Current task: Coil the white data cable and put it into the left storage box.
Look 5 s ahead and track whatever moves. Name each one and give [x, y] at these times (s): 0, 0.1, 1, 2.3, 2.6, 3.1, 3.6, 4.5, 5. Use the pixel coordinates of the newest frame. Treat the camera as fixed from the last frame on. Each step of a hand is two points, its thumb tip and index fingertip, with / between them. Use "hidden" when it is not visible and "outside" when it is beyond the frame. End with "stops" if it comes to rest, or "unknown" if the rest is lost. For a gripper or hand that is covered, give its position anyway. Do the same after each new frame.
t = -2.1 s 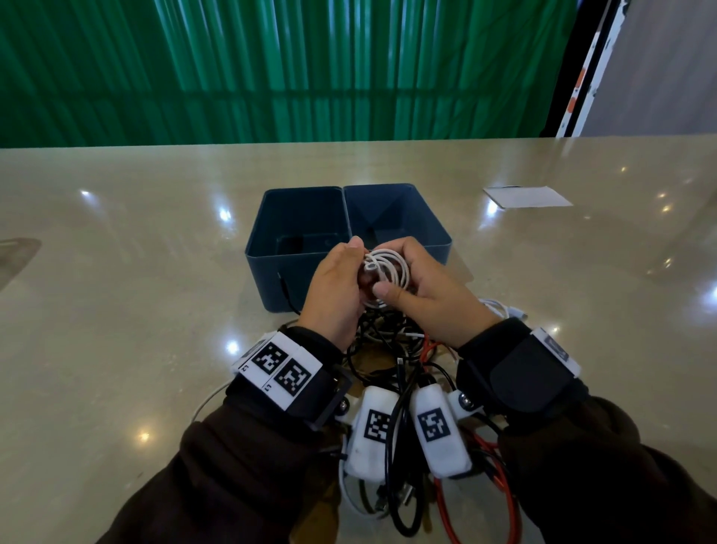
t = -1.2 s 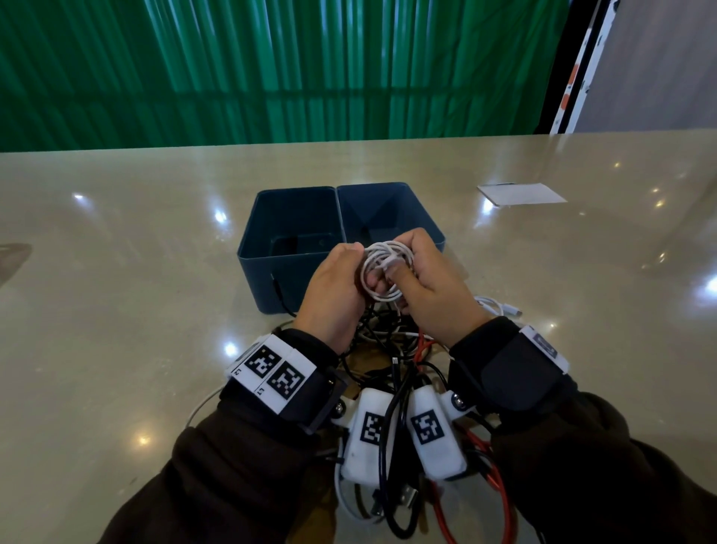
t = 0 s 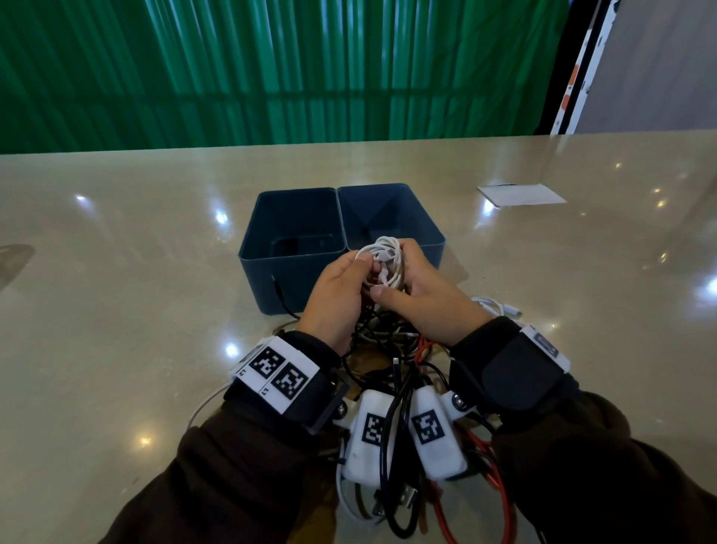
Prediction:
white data cable: [382, 261] [381, 259] [375, 259] [377, 276] [383, 269] [397, 265] [390, 267] [401, 273] [418, 258]
left hand: [368, 256]/[392, 267] [363, 253]/[389, 259] [360, 243]/[388, 252] [372, 254]/[385, 277] [369, 250]/[385, 273] [370, 247]/[405, 260] [391, 271]/[394, 272] [406, 295]/[408, 292] [393, 282]/[419, 269]
right hand: [365, 285]/[372, 249] [364, 286]/[365, 252] [369, 279]/[367, 275] [382, 269]/[370, 253] [402, 242]/[389, 249] [416, 232]/[402, 243] [409, 241]/[395, 247] [419, 235]/[403, 249] [445, 224]/[429, 232]

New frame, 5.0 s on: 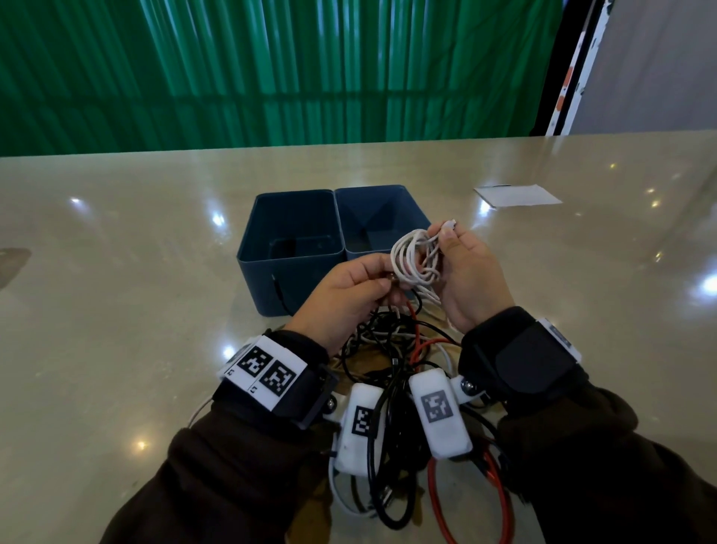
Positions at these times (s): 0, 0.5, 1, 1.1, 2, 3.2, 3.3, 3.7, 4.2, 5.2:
white data cable: [416, 259] [415, 258] [412, 260] [415, 260] [427, 272] [414, 272] [414, 275] [416, 279] [404, 262] [392, 273]
left hand: [392, 283]/[417, 270] [408, 285]/[416, 262] [407, 286]/[411, 274] [402, 287]/[404, 284] [393, 305]/[405, 304] [394, 287]/[375, 316] [396, 293]/[378, 322] [403, 302]/[378, 332] [372, 273]/[384, 294] [374, 270]/[364, 295]
right hand: [442, 226]/[427, 234] [432, 226]/[416, 238] [431, 229]/[420, 240] [441, 225]/[430, 236] [453, 223]/[448, 234] [442, 227]/[433, 243] [440, 230]/[431, 244] [446, 231]/[437, 246] [444, 221]/[435, 234] [407, 238]/[414, 234]

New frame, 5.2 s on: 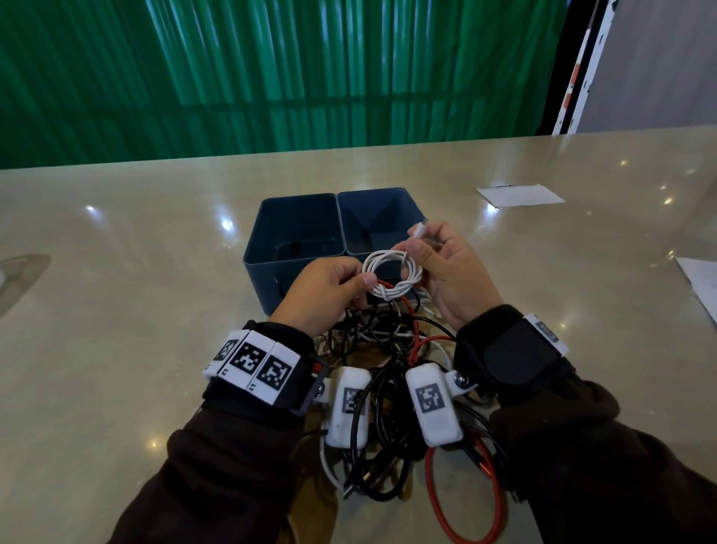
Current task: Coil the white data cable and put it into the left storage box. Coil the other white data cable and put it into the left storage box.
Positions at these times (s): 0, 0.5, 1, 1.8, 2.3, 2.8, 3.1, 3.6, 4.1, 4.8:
white data cable: [391, 274] [378, 263] [349, 238] [290, 144] hidden hidden hidden hidden hidden hidden
left hand: [374, 271]/[364, 296] [362, 262]/[363, 285] [331, 241]/[338, 258] [281, 140]/[269, 155] unknown
right hand: [405, 240]/[412, 236] [399, 248]/[401, 238] [397, 256]/[393, 247] [381, 276]/[379, 275] [392, 260]/[390, 254] [390, 263]/[385, 261] [388, 265]/[385, 263] [388, 270]/[384, 279] [412, 273]/[405, 275] [332, 297]/[323, 302]

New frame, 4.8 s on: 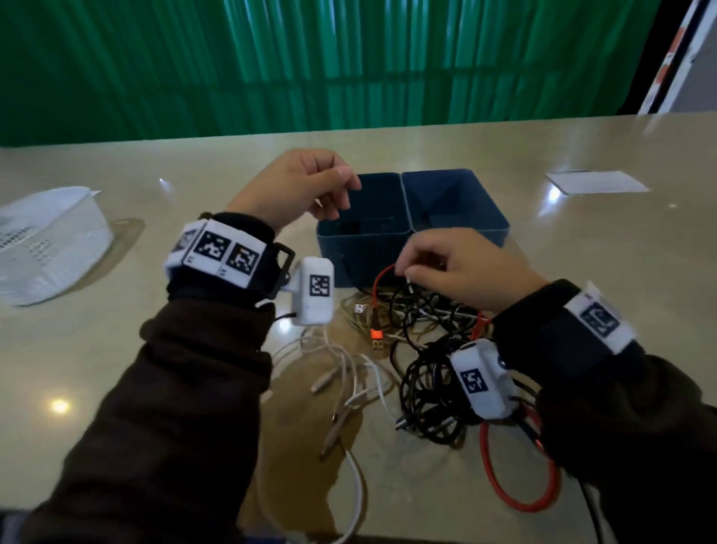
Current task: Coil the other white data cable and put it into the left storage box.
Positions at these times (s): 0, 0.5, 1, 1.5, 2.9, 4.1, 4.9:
white data cable: [336, 387] [352, 382] [444, 232] [473, 230] [477, 213] [450, 195] [447, 218]
left hand: [346, 170]/[354, 189] [324, 137]/[336, 156] [398, 222]/[415, 219] [362, 209]/[372, 227] [310, 182]/[326, 205] [383, 208]/[375, 223] [456, 231]/[459, 182]
right hand: [403, 269]/[395, 273] [335, 364]/[327, 357] [465, 197]/[469, 181] [530, 210]/[532, 185] [646, 187]/[652, 155] [588, 182]/[577, 211] [474, 220]/[483, 270]

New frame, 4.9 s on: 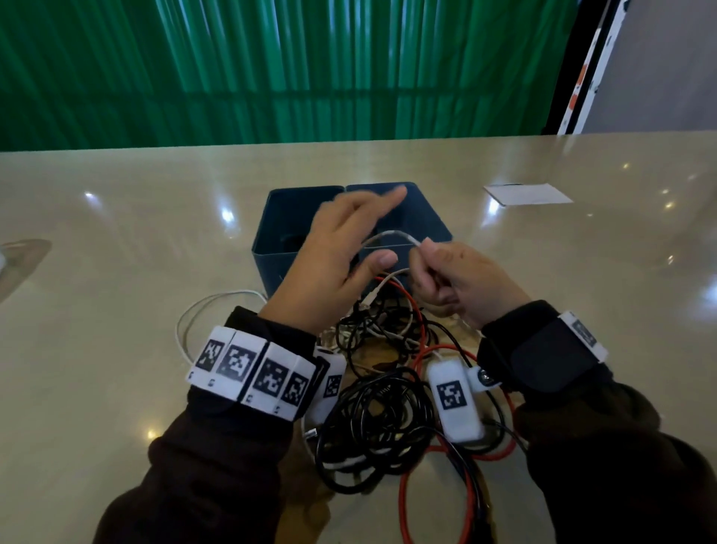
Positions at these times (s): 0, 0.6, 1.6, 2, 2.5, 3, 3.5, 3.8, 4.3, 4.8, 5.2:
white data cable: [387, 233] [334, 222] [370, 245] [395, 238] [408, 271] [398, 285] [375, 263] [359, 212] [388, 172] [335, 260] [299, 325]
left hand: [398, 247]/[398, 195] [242, 194]/[264, 205] [375, 247]/[366, 278] [365, 251]/[376, 283] [388, 283]/[419, 272] [400, 291]/[385, 300] [347, 244]/[352, 244] [298, 212]/[315, 194] [390, 153]/[385, 169] [360, 206]/[337, 228] [357, 141]/[344, 180]
right hand: [416, 235]/[428, 287] [404, 266]/[410, 294] [418, 250]/[399, 272] [439, 234]/[423, 263] [456, 215]/[452, 221] [399, 273]/[391, 294] [406, 273]/[409, 321] [442, 229]/[443, 266] [470, 216]/[461, 245] [346, 291]/[363, 324] [278, 359]/[322, 364]

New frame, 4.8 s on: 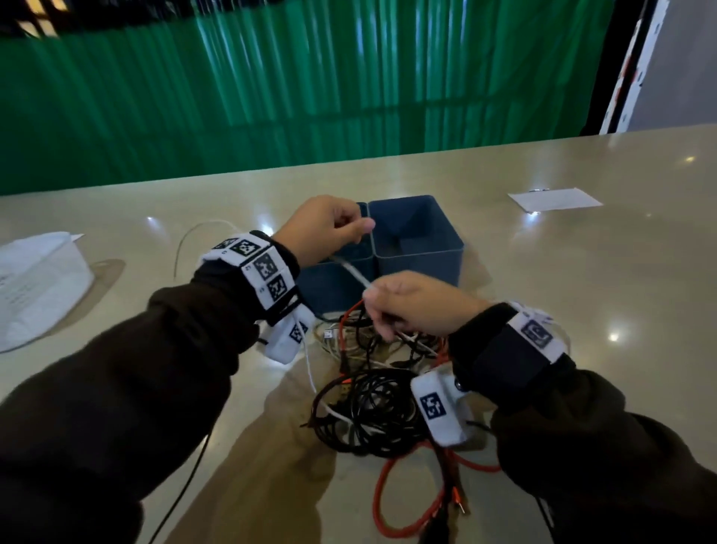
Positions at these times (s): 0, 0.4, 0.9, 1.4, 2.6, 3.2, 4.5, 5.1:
white data cable: [351, 269] [321, 325] [243, 233] [368, 309] [323, 243] [382, 275] [418, 276] [399, 274]
tangle of black and red cables: [383, 404] [383, 404] [383, 404] [394, 389] [395, 357] stops
left hand: [373, 222]/[353, 242] [367, 168]/[357, 200] [403, 216]/[391, 249] [432, 246]/[407, 269] [410, 251]/[421, 230] [374, 262]/[382, 277] [394, 274]/[403, 289] [422, 296]/[403, 295]
right hand: [360, 295]/[375, 323] [304, 353]/[340, 357] [378, 251]/[398, 285] [386, 333]/[407, 337] [400, 249]/[431, 290] [387, 280]/[395, 310] [424, 238]/[393, 228] [397, 262]/[398, 294]

